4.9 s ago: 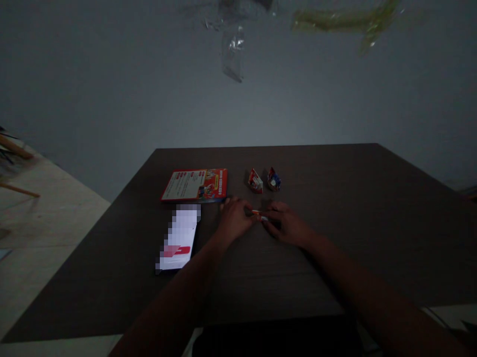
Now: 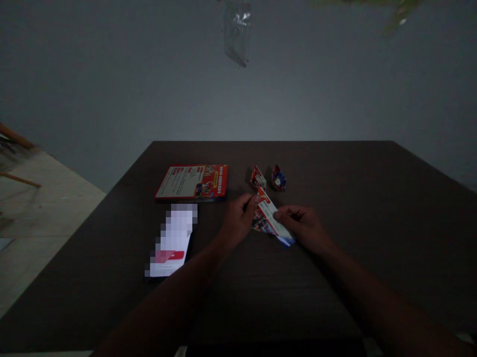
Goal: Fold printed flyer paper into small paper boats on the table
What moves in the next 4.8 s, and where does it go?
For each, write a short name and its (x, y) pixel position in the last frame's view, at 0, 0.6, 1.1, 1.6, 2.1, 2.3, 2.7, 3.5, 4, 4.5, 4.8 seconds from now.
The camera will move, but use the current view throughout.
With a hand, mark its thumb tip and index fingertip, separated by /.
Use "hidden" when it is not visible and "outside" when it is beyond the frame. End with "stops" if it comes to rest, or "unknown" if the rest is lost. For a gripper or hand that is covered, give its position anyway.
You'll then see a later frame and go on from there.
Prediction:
folded printed flyer paper: (270, 218) (266, 205) (255, 198) (262, 190) (257, 194) (255, 193) (254, 193) (252, 192) (255, 192) (257, 191) (253, 199)
left hand: (260, 198)/(260, 211) (270, 210)/(269, 212) (260, 204)/(259, 206) (269, 218)/(264, 196) (272, 216)/(271, 206) (271, 216)/(271, 207) (272, 215)/(272, 211) (272, 213)/(271, 211) (270, 213)/(258, 215) (269, 209)/(269, 222) (271, 211)/(272, 229)
right hand: (273, 214)/(273, 219) (284, 205)/(277, 203) (277, 220)/(270, 213) (282, 212)/(281, 205) (279, 218)/(278, 208) (280, 218)/(279, 207) (279, 216)/(280, 207) (277, 213)/(279, 207) (276, 214)/(275, 216) (279, 211)/(278, 218) (278, 215)/(278, 225)

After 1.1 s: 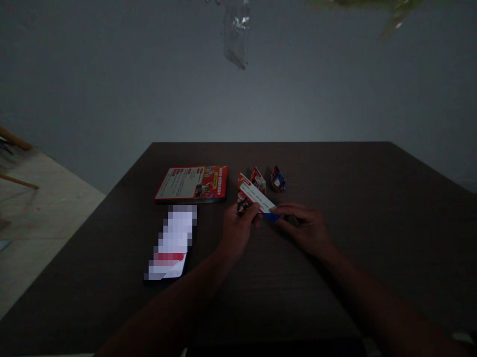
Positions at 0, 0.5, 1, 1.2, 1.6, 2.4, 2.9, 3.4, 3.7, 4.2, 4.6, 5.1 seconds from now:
folded printed flyer paper: (254, 198) (261, 190) (256, 194) (254, 193) (253, 193) (252, 193) (255, 192) (257, 191) (253, 199) stops
left hand: (260, 204)/(258, 206) (268, 218)/(264, 196) (271, 217)/(271, 207) (271, 216)/(271, 207) (272, 215)/(272, 211) (272, 213)/(271, 211) (270, 213)/(258, 216) (269, 209)/(268, 222) (270, 211)/(271, 229) (272, 216)/(272, 234) (269, 213)/(269, 232) (271, 214)/(266, 238)
right hand: (276, 220)/(270, 213) (281, 212)/(280, 206) (279, 218)/(277, 209) (279, 218)/(279, 207) (279, 216)/(279, 207) (276, 213)/(279, 207) (275, 214)/(274, 216) (278, 211)/(278, 219) (277, 215)/(278, 225) (276, 215)/(282, 235) stops

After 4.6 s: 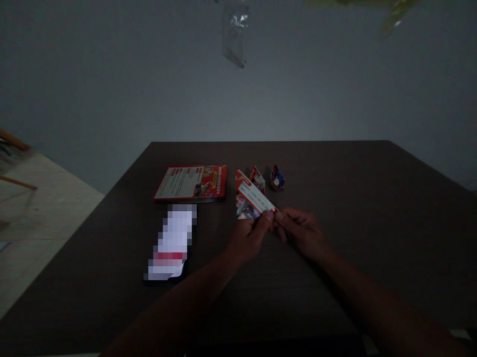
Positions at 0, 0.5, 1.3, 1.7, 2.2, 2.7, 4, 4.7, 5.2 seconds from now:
folded printed flyer paper: (252, 199) (254, 200) (254, 199) (266, 200) (256, 200) (254, 199) (269, 206) (286, 212) (290, 213)
left hand: (268, 213)/(268, 232) (270, 214)/(265, 238) (272, 214)/(268, 236) (276, 218)/(274, 220) (265, 208)/(253, 194) (264, 208)/(256, 195) (273, 219)/(269, 197) (272, 214)/(273, 197) (274, 215)/(275, 201)
right hand: (276, 214)/(276, 233) (274, 216)/(279, 234) (278, 215)/(279, 232) (279, 212)/(278, 219) (272, 218)/(269, 220) (271, 220)/(269, 220) (274, 223)/(265, 229) (287, 211)/(277, 220) (293, 208)/(283, 233)

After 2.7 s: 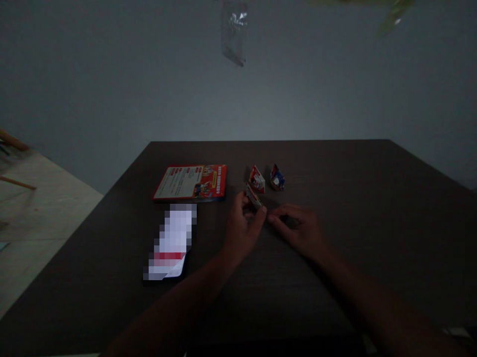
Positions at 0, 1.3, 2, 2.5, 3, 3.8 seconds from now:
folded printed flyer paper: (254, 198) (269, 204) (287, 211) (291, 212) (288, 209) (271, 197)
left hand: (264, 207)/(256, 194) (274, 218)/(269, 196) (273, 213)/(273, 196) (274, 214)/(276, 200) (270, 209)/(271, 201) (254, 198)/(258, 196)
right hand: (271, 219)/(269, 219) (275, 221)/(266, 228) (287, 210)/(278, 219) (293, 207)/(283, 232) (294, 206)/(298, 251) (291, 208)/(281, 189)

